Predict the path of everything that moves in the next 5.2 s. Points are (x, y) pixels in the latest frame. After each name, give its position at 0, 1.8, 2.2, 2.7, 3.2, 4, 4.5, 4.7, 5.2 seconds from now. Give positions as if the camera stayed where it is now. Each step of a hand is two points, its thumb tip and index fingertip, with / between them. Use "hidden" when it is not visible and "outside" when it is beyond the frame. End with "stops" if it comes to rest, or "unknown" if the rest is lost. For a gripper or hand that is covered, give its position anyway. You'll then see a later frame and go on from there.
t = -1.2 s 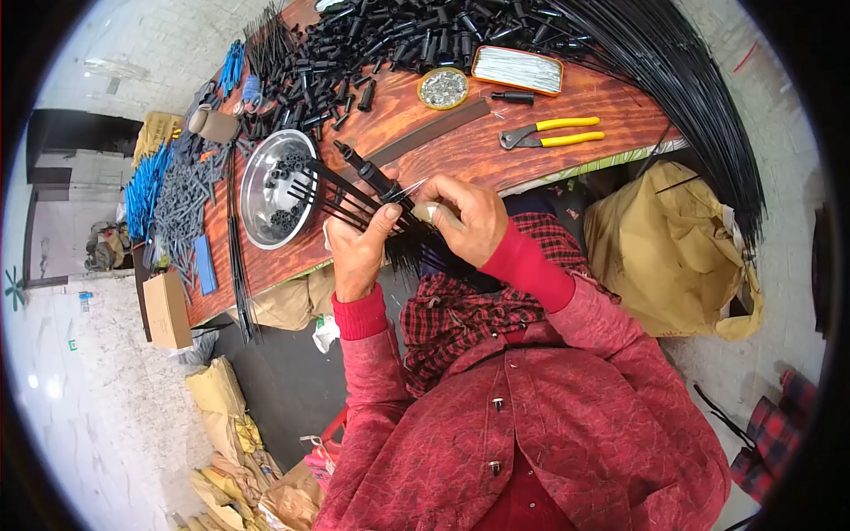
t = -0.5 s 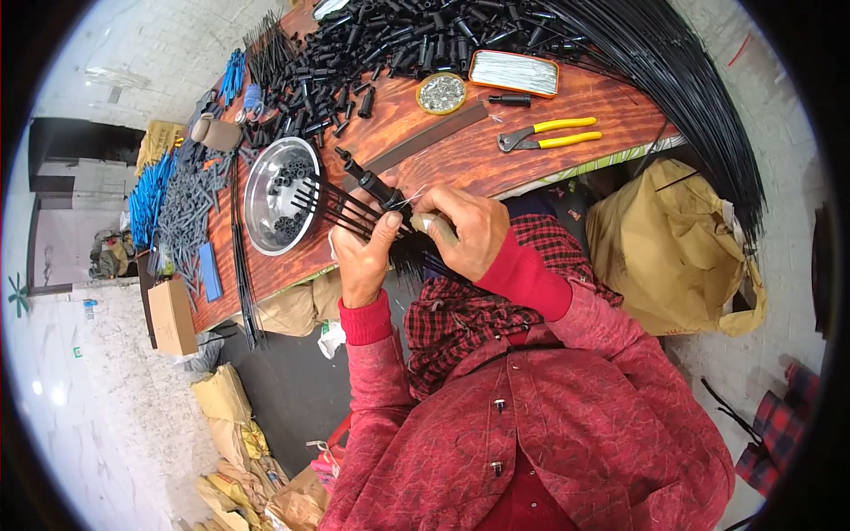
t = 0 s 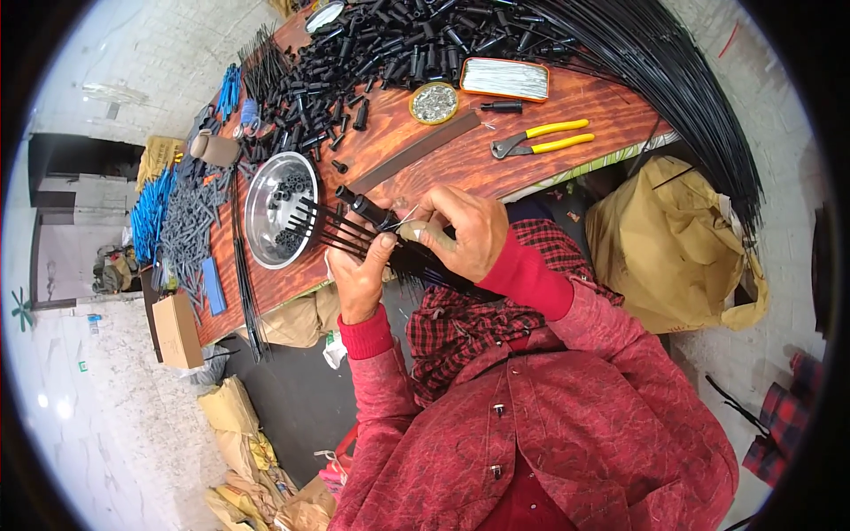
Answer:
black umbrella rib bundle with wired hub: (388, 236) (393, 217) (390, 221) (391, 233) (389, 240) (392, 235) stops
left hand: (395, 232)/(380, 206) (400, 210)/(389, 198) (396, 219)/(383, 202) (400, 231)/(386, 204) (399, 236)/(381, 207) (400, 232)/(380, 199) (405, 230)/(387, 201) (402, 230)/(385, 201) (395, 226)/(382, 200)
right hand: (416, 229)/(429, 216) (432, 224)/(416, 209) (422, 230)/(408, 217) (423, 237)/(429, 224) (424, 236)/(420, 230) (420, 236)/(423, 230) (417, 236)/(428, 224) (421, 240)/(427, 230) (421, 233)/(423, 224)

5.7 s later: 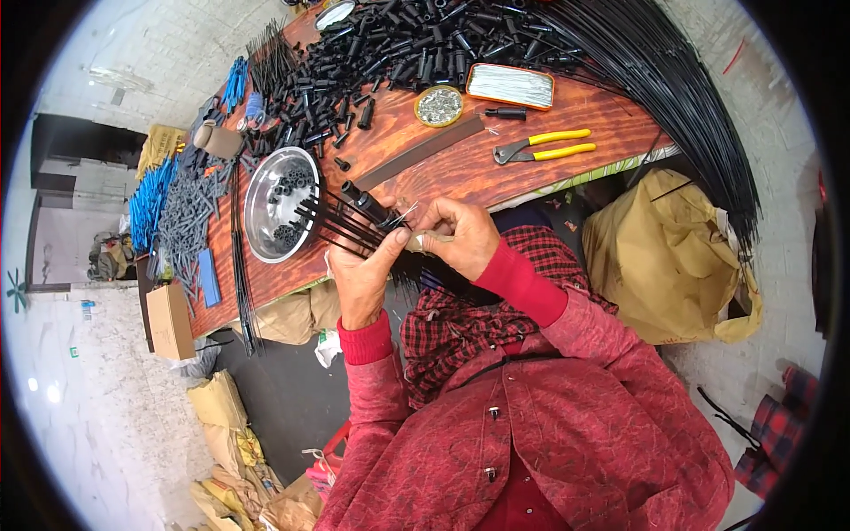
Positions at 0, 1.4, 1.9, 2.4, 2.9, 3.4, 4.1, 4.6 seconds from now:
black umbrella rib bundle with wired hub: (392, 234) (379, 252) (398, 281) (392, 273) (399, 269) (396, 260) (391, 267) (388, 271)
yellow-handled cutting pliers: (537, 147) (537, 147) (537, 147) (537, 147) (537, 147) (538, 147) (505, 235) (488, 244)
left hand: (407, 231)/(389, 203) (400, 261)/(384, 210) (422, 288)/(410, 246) (410, 277)/(402, 241) (412, 277)/(404, 242) (408, 266)/(400, 229) (412, 268)/(403, 224) (413, 275)/(406, 235)
right hand: (418, 240)/(427, 233) (447, 289)/(431, 312) (475, 295)/(430, 308) (429, 269)/(420, 270) (426, 263)/(414, 250) (544, 161)/(549, 137) (501, 251)/(513, 258) (482, 261)/(508, 260)

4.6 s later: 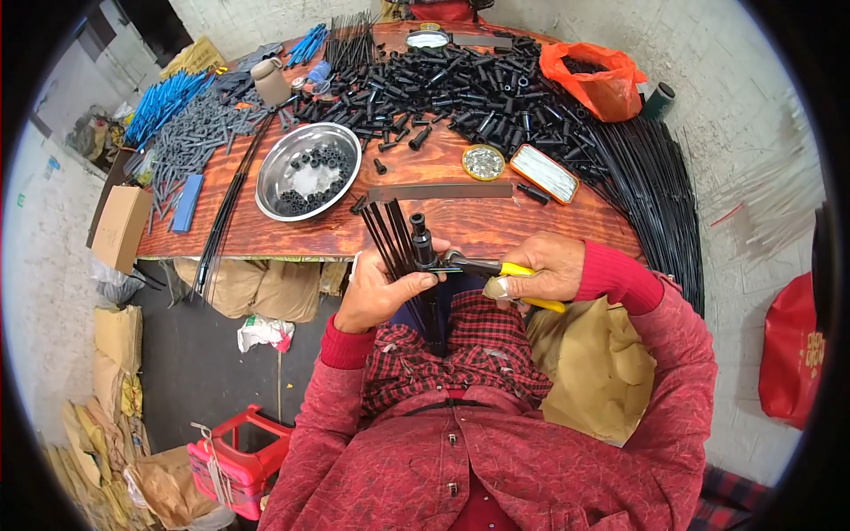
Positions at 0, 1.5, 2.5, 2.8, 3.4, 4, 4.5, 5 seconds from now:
black umbrella rib bundle with wired hub: (414, 268) (400, 262) (397, 255) (393, 248) (403, 257) (393, 264) stops
yellow-handled cutting pliers: (507, 279) (449, 286) (482, 276) (527, 235) (525, 228) stops
left hand: (439, 279)/(441, 246) (416, 268)/(414, 237) (411, 257)/(407, 230) (404, 252)/(403, 227) (414, 261)/(414, 230) (409, 267)/(402, 230) (399, 271)/(393, 229) (400, 265)/(394, 228)
right hand: (500, 290)/(511, 300) (443, 300)/(454, 291) (473, 292)/(479, 280) (516, 253)/(525, 243) (476, 270)/(480, 254) (424, 289)/(425, 268) (422, 293)/(418, 259) (429, 287)/(427, 255)

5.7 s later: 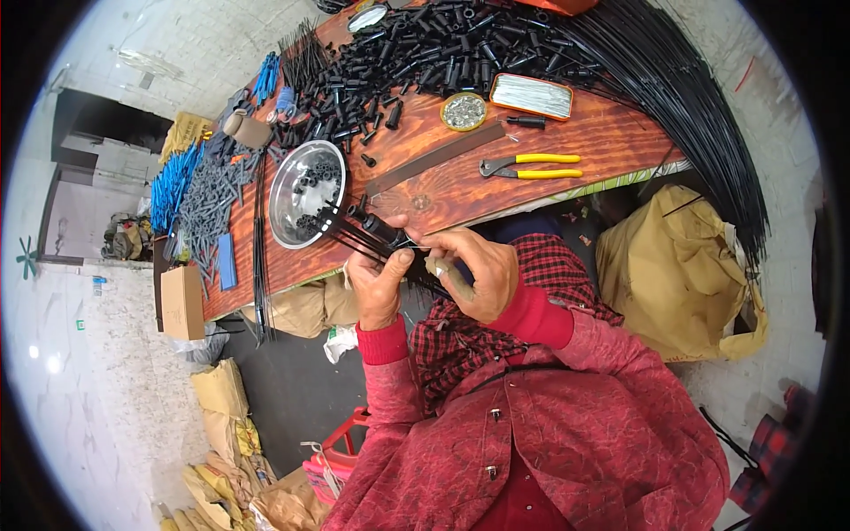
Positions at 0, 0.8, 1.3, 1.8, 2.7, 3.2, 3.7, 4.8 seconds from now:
black umbrella rib bundle with wired hub: (397, 251) (399, 251) (399, 250) (414, 251) (409, 242) (409, 241) (405, 247) (402, 251)
left hand: (411, 252)/(398, 220) (413, 250)/(398, 222) (414, 250)/(400, 218) (422, 260)/(419, 219) (410, 255)/(408, 213) (411, 251)/(407, 218) stops
right hand: (441, 264)/(432, 241) (433, 265)/(435, 254) (439, 259)/(434, 231) (446, 266)/(420, 265) (439, 260)/(427, 278) (438, 260)/(421, 276) (438, 259)/(426, 253) (445, 263)/(427, 251)

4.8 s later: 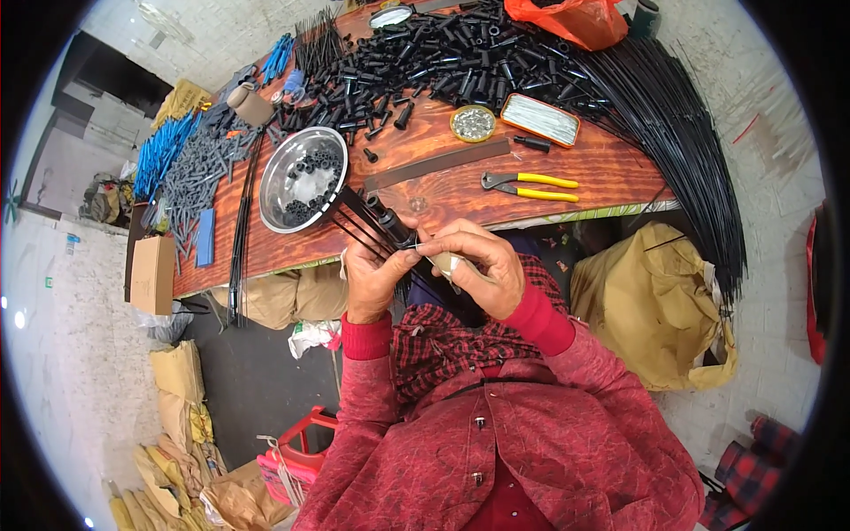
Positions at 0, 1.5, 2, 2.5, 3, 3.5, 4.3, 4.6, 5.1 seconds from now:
black umbrella rib bundle with wired hub: (402, 247) (383, 265) (379, 276) (374, 281) (381, 257) (384, 262) (419, 245) (419, 262) (418, 221)
left hand: (418, 252)/(409, 222) (387, 281)/(381, 247) (381, 294)/(378, 255) (367, 297)/(361, 259) (384, 266)/(372, 234) (394, 276)/(381, 244) (425, 267)/(428, 229) (420, 278)/(421, 236) (412, 230)/(421, 198)
right hand: (446, 264)/(428, 250) (424, 283)/(403, 268) (424, 293)/(402, 278) (421, 298)/(400, 281) (420, 272)/(408, 256) (514, 206)/(515, 191) (455, 269)/(422, 244) (460, 280)/(413, 293) (442, 244)/(428, 266)

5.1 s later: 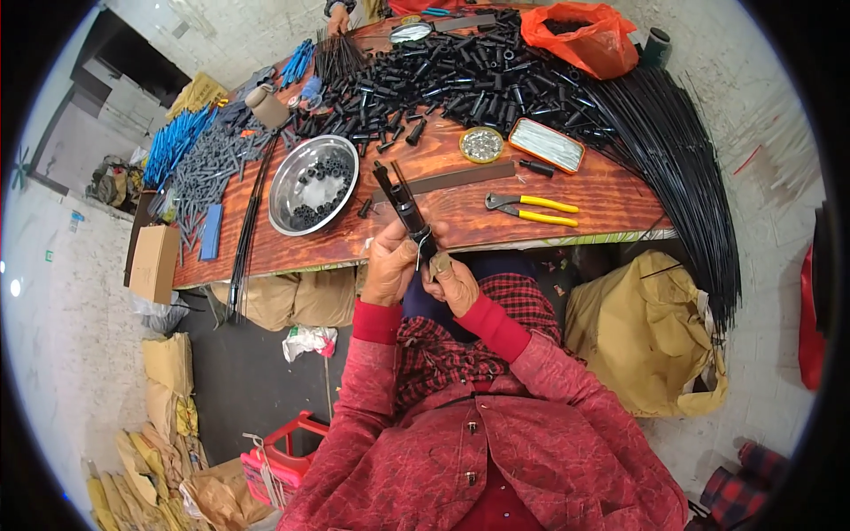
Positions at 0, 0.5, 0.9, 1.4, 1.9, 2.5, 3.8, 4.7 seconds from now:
black umbrella rib bundle with wired hub: (422, 236) (423, 226) (423, 224) (411, 228) (406, 232) (412, 229) (408, 243) (409, 247)
left hand: (416, 244)/(427, 214) (427, 239)/(411, 219) (423, 236)/(405, 215) (417, 236)/(403, 214) (412, 248)/(406, 228) (415, 248)/(406, 218) (407, 256)/(401, 222) (405, 261)/(393, 228)
right hand: (443, 259)/(428, 281) (433, 253)/(428, 248) (437, 252)/(426, 251) (425, 257)/(426, 249) (434, 246)/(409, 256) (421, 210)/(428, 197) (422, 250)/(433, 245) (421, 261)/(427, 233)

